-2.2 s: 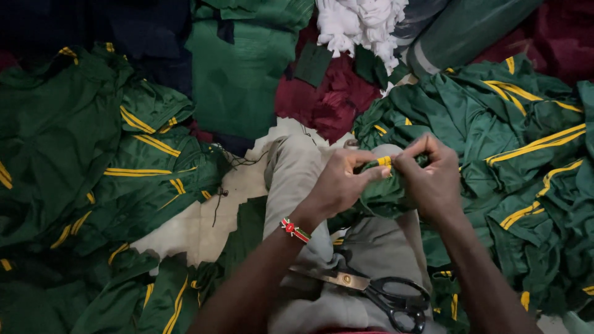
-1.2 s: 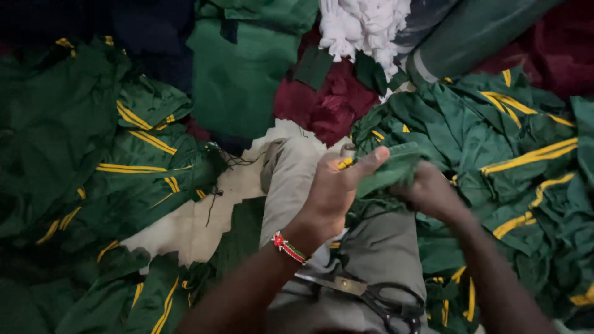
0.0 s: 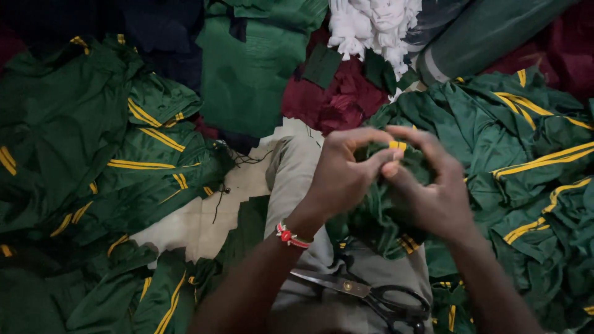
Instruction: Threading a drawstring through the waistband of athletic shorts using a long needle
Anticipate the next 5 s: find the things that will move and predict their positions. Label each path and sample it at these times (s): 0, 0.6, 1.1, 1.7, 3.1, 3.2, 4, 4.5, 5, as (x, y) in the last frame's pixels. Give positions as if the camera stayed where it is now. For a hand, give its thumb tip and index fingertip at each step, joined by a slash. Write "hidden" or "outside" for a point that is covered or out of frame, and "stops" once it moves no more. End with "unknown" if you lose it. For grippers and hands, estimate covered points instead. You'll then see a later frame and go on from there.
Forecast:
green shorts with yellow stripes: (390, 204) (396, 193) (395, 197) (393, 205) (393, 176) (405, 180) (391, 181) (393, 189) (403, 203)
left hand: (403, 154)/(402, 151) (378, 161)/(389, 154) (382, 156)/(392, 136) (401, 167)/(406, 167) (368, 147)/(355, 178) (398, 136)/(387, 165) (362, 170)/(380, 161) (376, 183)/(393, 165) (404, 165)/(408, 163)
right hand: (394, 160)/(396, 135) (441, 157)/(443, 164) (397, 157)/(411, 144) (408, 164)/(411, 168) (443, 192)/(453, 143) (422, 183)/(436, 117) (426, 150)/(437, 152) (409, 161)/(419, 165) (416, 175)/(429, 178)

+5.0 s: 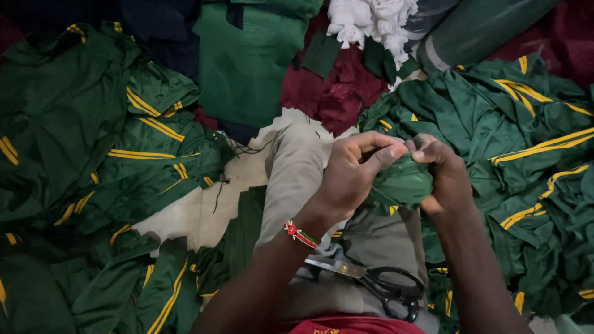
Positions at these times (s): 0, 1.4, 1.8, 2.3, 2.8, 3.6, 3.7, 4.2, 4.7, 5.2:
green shorts with yellow stripes: (401, 184) (386, 189) (385, 176) (389, 160) (328, 163) (380, 183) (381, 181) (379, 160) (376, 152) (378, 164)
long metal needle: hidden (417, 147) (422, 132) (519, 115) (525, 165) (458, 142) (464, 140) (469, 156) (472, 169) hidden
left hand: (402, 145)/(406, 143) (388, 121)/(404, 145) (381, 153)/(374, 132) (371, 133)/(376, 152) (290, 121)/(292, 139) (353, 134)/(360, 139) (350, 126)/(354, 129) (382, 112)/(362, 110) (286, 99)/(277, 99) (271, 63)/(259, 61)
right hand: (413, 157)/(426, 159) (412, 141)/(390, 133) (413, 126)/(393, 130) (498, 113)/(491, 120) (548, 155)/(551, 157) (421, 178)/(437, 166) (429, 176)/(448, 168) (410, 136)/(440, 121) (440, 195)/(451, 186) (495, 226)/(507, 219)

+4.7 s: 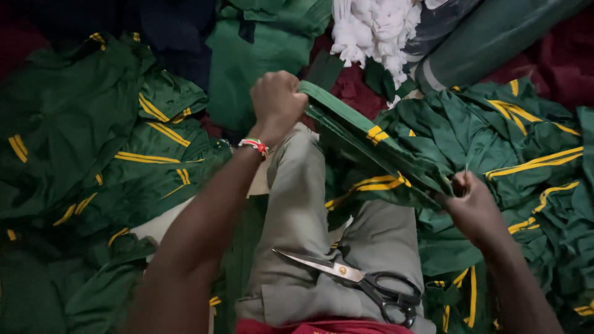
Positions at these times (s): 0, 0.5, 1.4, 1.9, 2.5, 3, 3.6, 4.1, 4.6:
green shorts with yellow stripes: (376, 153) (378, 165) (404, 207) (472, 216) (377, 202) (377, 202) (377, 202) (377, 202) (386, 176)
black-handled scissors: (353, 274) (353, 274) (353, 274) (353, 274) (357, 280) (365, 268) (343, 196) (357, 263) (358, 272)
long metal needle: (466, 171) hidden hidden hidden hidden hidden (356, 208) hidden hidden
dark green drawstring: hidden hidden hidden hidden (356, 160) (319, 182) (287, 182) (294, 183) hidden
left hand: (293, 101)/(285, 100) (280, 69)/(269, 67) (307, 122)/(307, 126) (420, 132)/(427, 153) (347, 160)/(346, 172) (313, 170)/(309, 187) (282, 184)/(286, 194) (264, 167)/(269, 176) (433, 193)/(437, 194)
right hand: (436, 195)/(446, 187) (488, 223)/(499, 217) (525, 289)/(531, 284) unknown

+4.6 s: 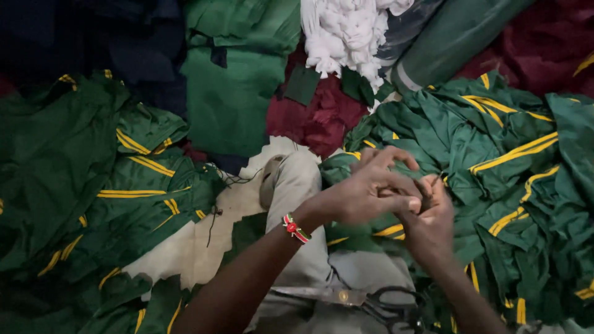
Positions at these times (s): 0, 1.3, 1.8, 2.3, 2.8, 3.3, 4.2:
green shorts with yellow stripes: (367, 190) (269, 66) outside outside (84, 47) stops
long metal needle: hidden hidden hidden hidden (314, 137) (390, 143) (385, 145)
left hand: (413, 205)/(417, 204) (353, 66)/(352, 56) (152, 81)/(147, 83) (167, 108)/(165, 117) (350, 161)/(353, 161) (376, 129)/(371, 123) (398, 122)/(394, 119)
right hand: (394, 196)/(416, 194) (321, 228)/(321, 243) (340, 211)/(346, 213) (341, 198)/(346, 203) (351, 124)/(360, 132) (405, 115)/(395, 114) (405, 116)/(406, 112)

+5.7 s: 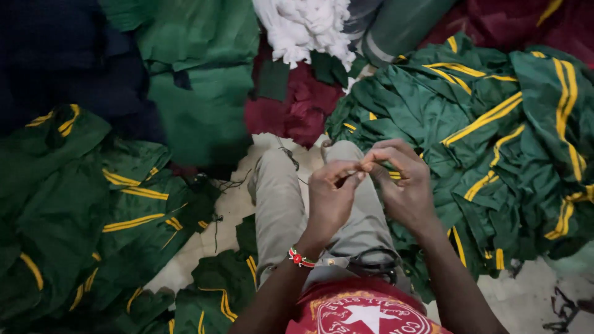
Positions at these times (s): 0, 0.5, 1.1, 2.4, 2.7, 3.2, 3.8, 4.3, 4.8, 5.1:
green shorts with yellow stripes: (552, 111) (552, 111) (570, 108) (528, 42) (392, 116) (351, 114) (354, 123) (352, 138) (353, 145) (359, 149)
long metal needle: (360, 172) hidden hidden (334, 59) (279, 136) (358, 70) (428, 50) (436, 65) (437, 67) (428, 65)
left hand: (361, 172)/(362, 164) (374, 181)/(381, 179) (388, 211)/(380, 203) (305, 97)/(309, 89) (312, 133)/(310, 114) (305, 129)/(297, 125) (299, 115)/(309, 105) (289, 142)/(302, 114) (300, 162)/(298, 160) (233, 248)/(216, 284)
right hand: (365, 162)/(365, 164) (411, 164)/(406, 138) (577, 157)/(579, 169) (348, 93)/(361, 76) (293, 160)/(309, 148) (375, 105)/(385, 88) (443, 92)/(445, 82) (440, 101)/(447, 97) (440, 105)/(448, 101) (437, 101)/(443, 98)

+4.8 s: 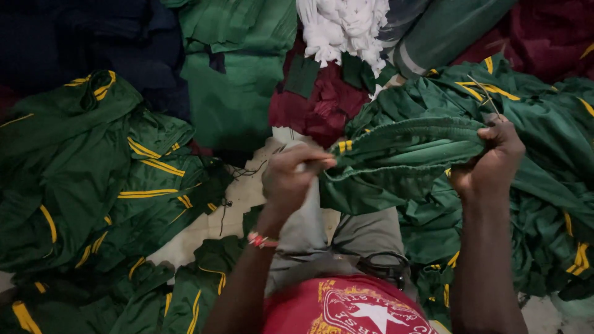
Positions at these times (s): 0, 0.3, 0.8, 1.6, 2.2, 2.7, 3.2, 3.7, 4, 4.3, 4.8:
green shorts with yellow stripes: (399, 160) (397, 163) (401, 168) (381, 168) (375, 174) (356, 158) (373, 150) (362, 175) (362, 170) (375, 192) (368, 202)
long metal needle: (485, 94) (476, 90) (483, 93) (448, 49) (439, 47) (407, 88) (393, 87) (379, 85) (396, 115) (410, 95) (423, 152)
left hand: (333, 166)/(331, 163) (248, 238)/(227, 269) (378, 150)/(407, 120) (343, 150)/(369, 121) (360, 160)/(387, 140) (356, 141)/(356, 135) (347, 174)/(348, 166) (352, 118)/(370, 103) (321, 119)/(336, 112) (350, 174)/(367, 153) (370, 173)/(383, 152)
right hand: (482, 131)/(490, 129) (479, 127)/(486, 125) (485, 131)/(488, 120) (446, 98)/(464, 93) (436, 88)/(457, 97) (400, 119)/(425, 121) (400, 155)/(410, 149) (393, 145)/(404, 128) (410, 148)/(412, 147) (418, 129)/(442, 129) (462, 130)/(467, 160)

